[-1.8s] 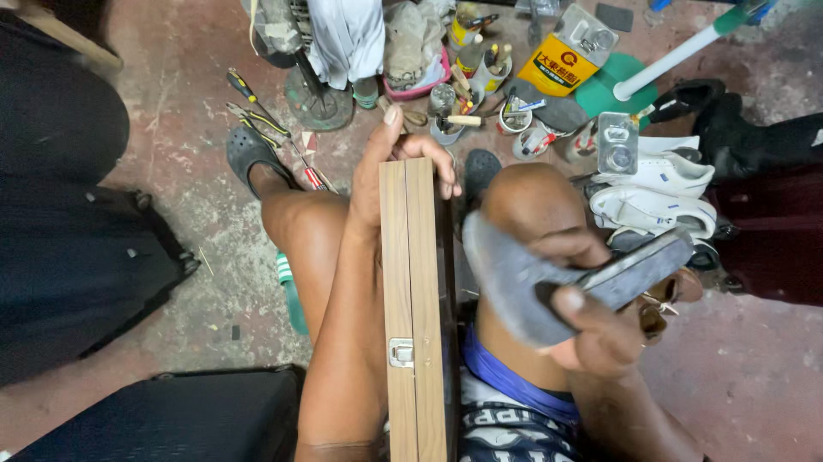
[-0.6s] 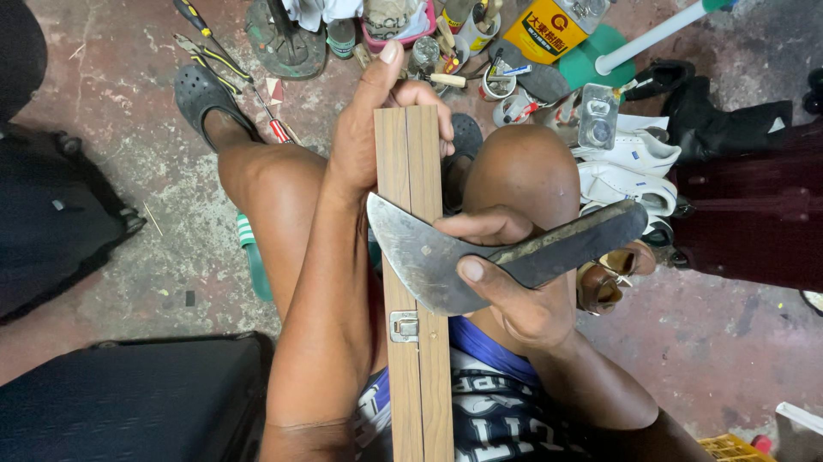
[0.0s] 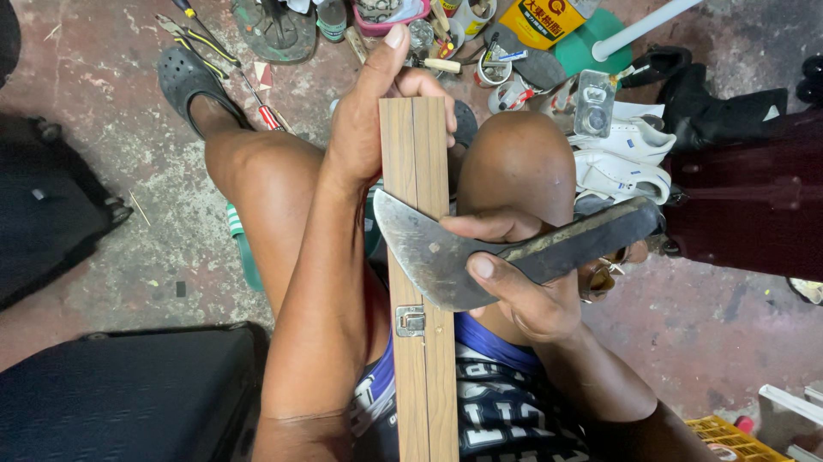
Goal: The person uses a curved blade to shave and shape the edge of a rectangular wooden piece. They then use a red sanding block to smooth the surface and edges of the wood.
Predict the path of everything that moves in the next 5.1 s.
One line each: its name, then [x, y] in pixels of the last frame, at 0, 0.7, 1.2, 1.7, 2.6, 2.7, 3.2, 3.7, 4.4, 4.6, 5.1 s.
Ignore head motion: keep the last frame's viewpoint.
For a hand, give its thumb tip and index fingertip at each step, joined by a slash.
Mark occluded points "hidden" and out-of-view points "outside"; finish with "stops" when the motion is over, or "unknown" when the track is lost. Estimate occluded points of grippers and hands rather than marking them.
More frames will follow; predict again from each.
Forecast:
curved steel knife with dark handle: [504, 262] [515, 269] [528, 284] [513, 268] [529, 263] [524, 261] [530, 263] [522, 269] [505, 265] [508, 267] [523, 276]
left hand: [388, 33]/[442, 117] [376, 28]/[432, 107] [379, 24]/[436, 101] [391, 26]/[439, 108] [412, 27]/[453, 110] [410, 29]/[448, 97] [405, 22]/[452, 107] [400, 29]/[446, 115] [408, 31]/[454, 113] [414, 33]/[457, 122] [401, 24]/[444, 119]
right hand: [480, 263]/[456, 228] [490, 267]/[472, 233] [505, 273]/[487, 242] [497, 264]/[477, 229] [495, 271]/[477, 236] [492, 270]/[477, 231] [490, 269]/[486, 230] [475, 272]/[463, 235] [468, 275]/[454, 236] [475, 276]/[458, 238] [497, 282]/[483, 233]

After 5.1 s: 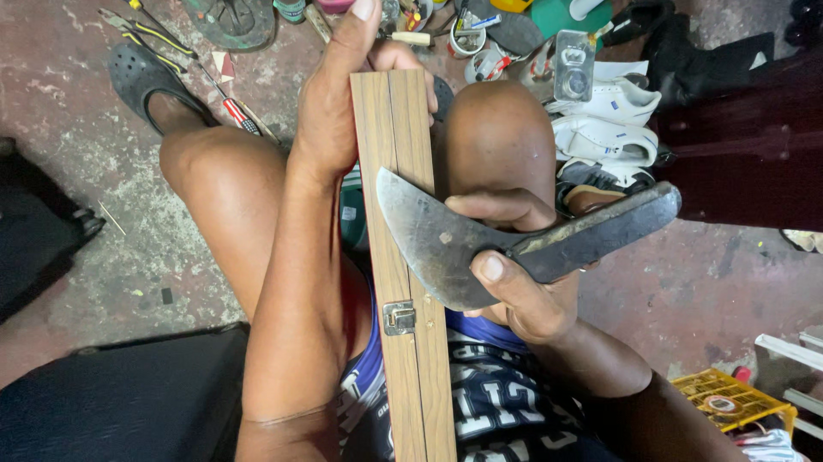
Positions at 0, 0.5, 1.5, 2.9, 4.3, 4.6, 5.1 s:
wooden box with glass lid and metal latch: [406, 272] [408, 293] [410, 288] [402, 275] [389, 282] [388, 278] [345, 275]
curved steel knife with dark handle: [512, 254] [613, 337] [622, 374] [520, 296] [497, 289] [501, 290] [455, 308]
left hand: outside/[416, 96] outside/[416, 97] outside/[404, 98] outside/[393, 82] [286, 8]/[373, 90] [280, 9]/[366, 85] [217, 14]/[327, 83]
right hand: [485, 263]/[467, 214] [560, 315]/[523, 292] [566, 362]/[524, 304] [485, 299]/[481, 245] [475, 295]/[450, 237] [472, 292]/[460, 240] [441, 315]/[417, 270]

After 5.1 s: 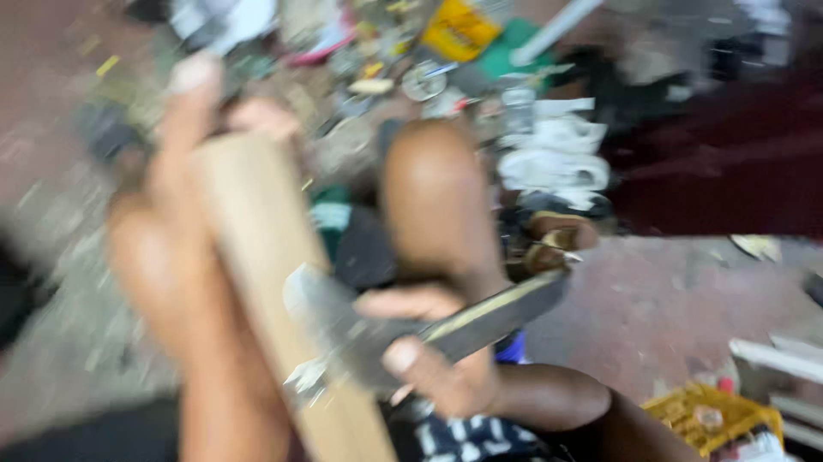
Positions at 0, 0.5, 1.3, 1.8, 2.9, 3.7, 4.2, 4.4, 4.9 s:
wooden box with glass lid and metal latch: [296, 314] [318, 335] [366, 307] [368, 306] [350, 319] [336, 323] [333, 325] [329, 325] [336, 322]
curved steel knife with dark handle: [418, 340] [453, 338] [473, 297] [475, 298] [450, 298] [446, 316] [443, 310] [454, 328] [443, 310]
left hand: [155, 80]/[271, 134] [111, 68]/[260, 142] [221, 52]/[315, 129] [233, 55]/[319, 128] [212, 79]/[309, 140] [197, 80]/[294, 148] [183, 75]/[293, 154] [188, 80]/[292, 153] [203, 81]/[299, 149]
right hand: [403, 348]/[379, 305] [427, 350]/[405, 306] [465, 305]/[440, 264] [460, 297]/[430, 262] [438, 304]/[405, 271] [437, 321]/[407, 287] [424, 317]/[395, 273] [428, 326]/[397, 278] [424, 310]/[392, 268]

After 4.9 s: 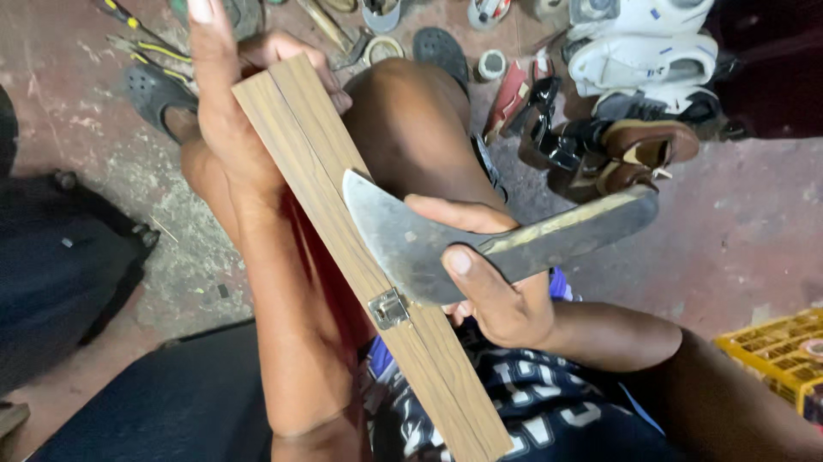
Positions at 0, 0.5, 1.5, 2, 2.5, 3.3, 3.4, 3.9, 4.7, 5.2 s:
wooden box with glass lid and metal latch: [375, 267] [376, 265] [372, 264] [366, 264] [370, 267] [376, 261] [368, 263] [359, 272] [376, 261] [366, 267]
curved steel knife with dark handle: [482, 253] [492, 257] [481, 250] [487, 262] [478, 249] [480, 243] [471, 246] [452, 262] [482, 264] [531, 204]
left hand: [193, 25]/[316, 86] [182, 20]/[311, 79] [186, 14]/[309, 82] [185, 25]/[305, 89] [197, 18]/[314, 84] [192, 18]/[302, 71] [190, 6]/[305, 67] [176, 31]/[299, 99] [187, 6]/[302, 76] [165, 20]/[299, 91]
right hand: [459, 255]/[426, 210] [463, 261]/[428, 215] [461, 255]/[420, 217] [466, 263]/[429, 220] [462, 252]/[424, 211] [459, 249]/[422, 212] [460, 247]/[421, 207] [444, 269]/[410, 212] [455, 268]/[422, 222] [541, 204]/[492, 155]

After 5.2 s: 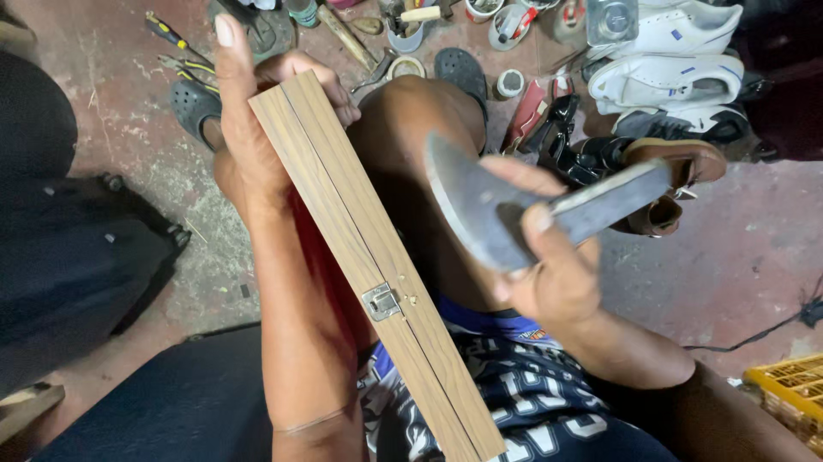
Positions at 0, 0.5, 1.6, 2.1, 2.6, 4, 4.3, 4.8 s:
wooden box with glass lid and metal latch: [378, 272] [384, 302] [404, 264] [403, 263] [404, 262] [380, 289] [339, 294] [266, 242]
curved steel knife with dark handle: [540, 218] [641, 264] [472, 340] [473, 338] [495, 250] [760, 266] [735, 132] [533, 138]
left hand: [210, 43]/[324, 106] [197, 52]/[331, 131] [232, 61]/[336, 87] [227, 47]/[335, 90] [222, 43]/[328, 87] [170, 101]/[306, 130] [117, 134]/[255, 169] [162, 185]/[251, 201]
right hand: [549, 218]/[504, 169] [797, 213]/[693, 211] [440, 319]/[432, 282] [434, 294]/[428, 268] [443, 241]/[435, 220] [819, 180]/outside [742, 110]/[739, 90] [525, 136]/[524, 130]

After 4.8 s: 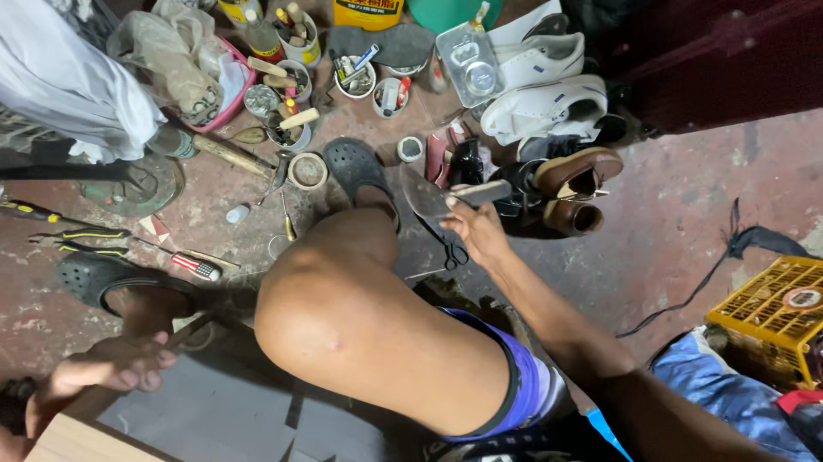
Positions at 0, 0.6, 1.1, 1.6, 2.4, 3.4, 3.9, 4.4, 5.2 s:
wooden box with glass lid and metal latch: [219, 417] [261, 431] [251, 431] [270, 423] outside outside hidden hidden [244, 421]
curved steel knife with dark handle: [450, 199] [378, 157] [374, 144] [371, 135] [367, 129] stops
small metal latch piece: hidden hidden hidden hidden hidden hidden [212, 233] [456, 136] hidden
left hand: [73, 426]/[188, 375] [62, 405]/[199, 369] [49, 416]/[194, 383] [61, 405]/[203, 368] outside outside unknown
right hand: [443, 190]/[441, 182] [374, 156]/[368, 154] [367, 138]/[365, 142] [372, 125]/[367, 129] [475, 121]/[462, 115] [211, 309]/[216, 303] [166, 265]/[163, 252] [467, 145]/[458, 137] [409, 161]/[452, 172]

